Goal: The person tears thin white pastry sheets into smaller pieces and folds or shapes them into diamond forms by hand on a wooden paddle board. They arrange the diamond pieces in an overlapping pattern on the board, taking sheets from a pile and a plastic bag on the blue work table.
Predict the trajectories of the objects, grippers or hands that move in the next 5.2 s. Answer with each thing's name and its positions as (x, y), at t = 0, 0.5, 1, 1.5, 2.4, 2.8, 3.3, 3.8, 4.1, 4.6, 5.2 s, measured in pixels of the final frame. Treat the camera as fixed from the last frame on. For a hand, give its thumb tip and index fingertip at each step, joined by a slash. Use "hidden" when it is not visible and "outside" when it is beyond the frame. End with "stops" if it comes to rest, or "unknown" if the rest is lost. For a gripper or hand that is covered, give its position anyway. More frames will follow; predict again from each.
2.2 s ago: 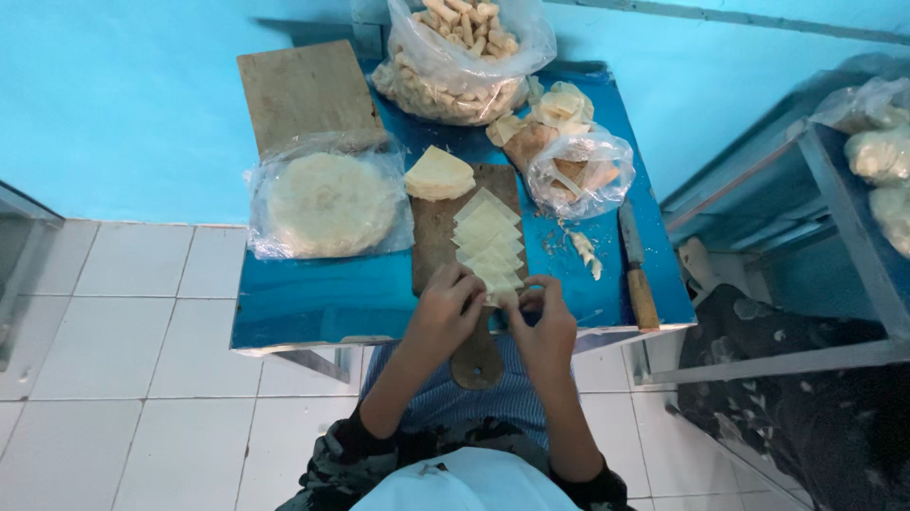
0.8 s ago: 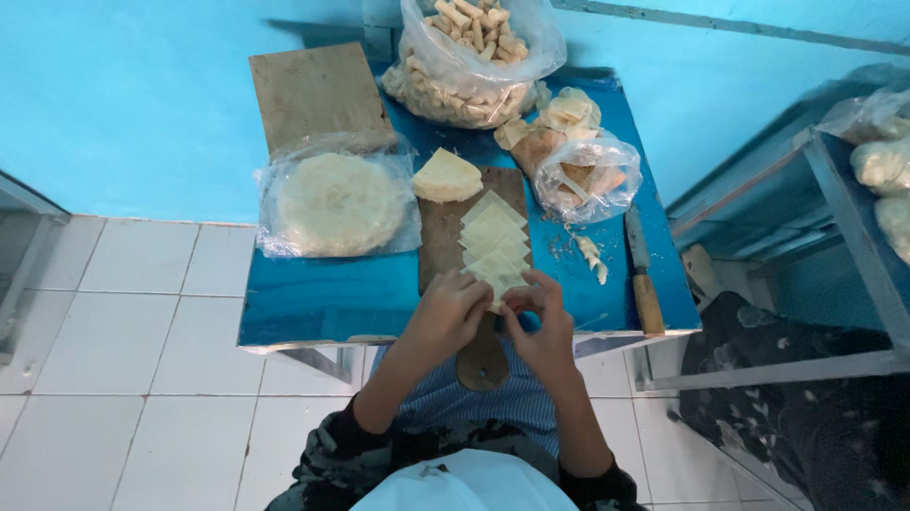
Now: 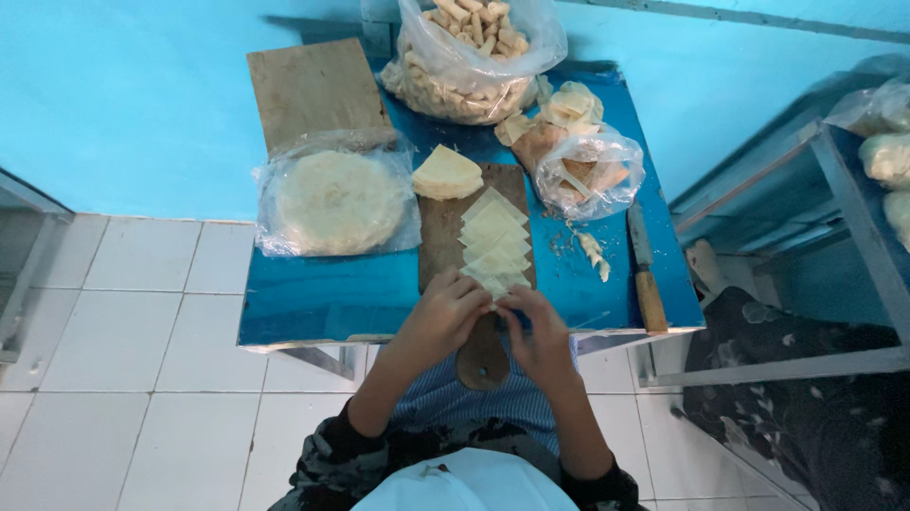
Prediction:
thin pastry wrapper: (495, 302) (492, 293) (492, 284) (489, 280) (498, 282) (610, 270) hidden hidden hidden hidden hidden
small white plastic spoon: (574, 182) (574, 182) (574, 182) (574, 182) (574, 182) (574, 182) (574, 182) (573, 178) (579, 172) (584, 164) (606, 190)
left hand: (485, 313)/(488, 301) (481, 303)/(481, 298) (483, 300)/(483, 287) (480, 277)/(479, 266) (483, 292)/(486, 276) (488, 293)/(482, 270) (477, 286)/(462, 250) (471, 273)/(461, 263) (479, 269)/(470, 258) (468, 271)/(462, 264) (477, 269)/(470, 260)
right hand: (504, 311)/(511, 294) (499, 309)/(503, 285) (502, 304)/(495, 272) (500, 296)/(501, 269) (498, 292)/(517, 253) (607, 274)/(644, 300) (604, 148)/(614, 137) (583, 179)/(587, 167) (587, 169)/(601, 159) (577, 174)/(594, 154) (632, 199)/(660, 190)

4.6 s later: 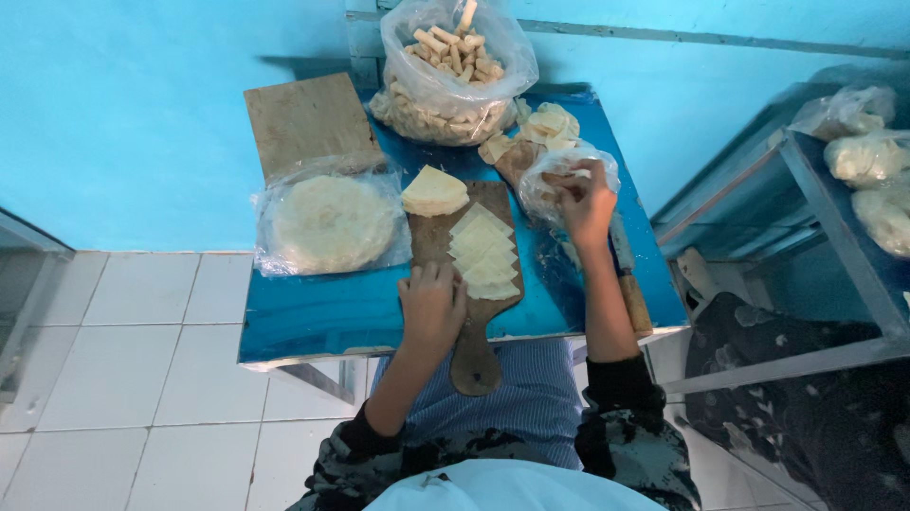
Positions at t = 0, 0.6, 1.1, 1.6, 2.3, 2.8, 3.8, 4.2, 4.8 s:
small white plastic spoon: (567, 179) (590, 203) (514, 284) (506, 279) (599, 215) (555, 196) stops
left hand: (462, 287)/(456, 281) (471, 285)/(463, 276) (465, 283)/(459, 268) (470, 280)/(464, 271) (472, 286)/(478, 268) (484, 297)/(486, 286) (488, 299)/(488, 289) (483, 300)/(485, 292) (479, 296)/(482, 285)
right hand: (563, 189)/(577, 170) (617, 210)/(642, 201) (550, 287)/(567, 278) (550, 293)/(562, 289) (622, 223)/(644, 215) (511, 304)/(534, 264) (507, 304)/(507, 270) (500, 301)/(511, 270) (498, 294)/(503, 255)

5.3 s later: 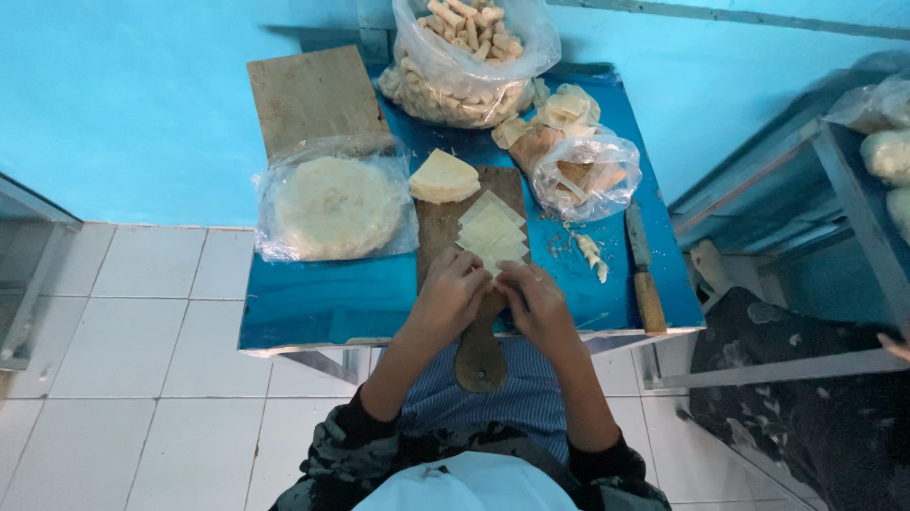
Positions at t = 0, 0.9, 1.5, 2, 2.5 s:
thin pastry wrapper: (493, 277) (494, 277) (490, 272) (489, 268) (493, 251)
left hand: (487, 288)/(484, 282) (483, 288)/(485, 283) (485, 287)/(484, 280) (479, 282)/(483, 275) (482, 275)/(483, 245)
right hand: (505, 288)/(503, 265) (505, 293)/(503, 264) (500, 288)/(496, 265) (501, 290)/(498, 273) (510, 259)/(526, 226)

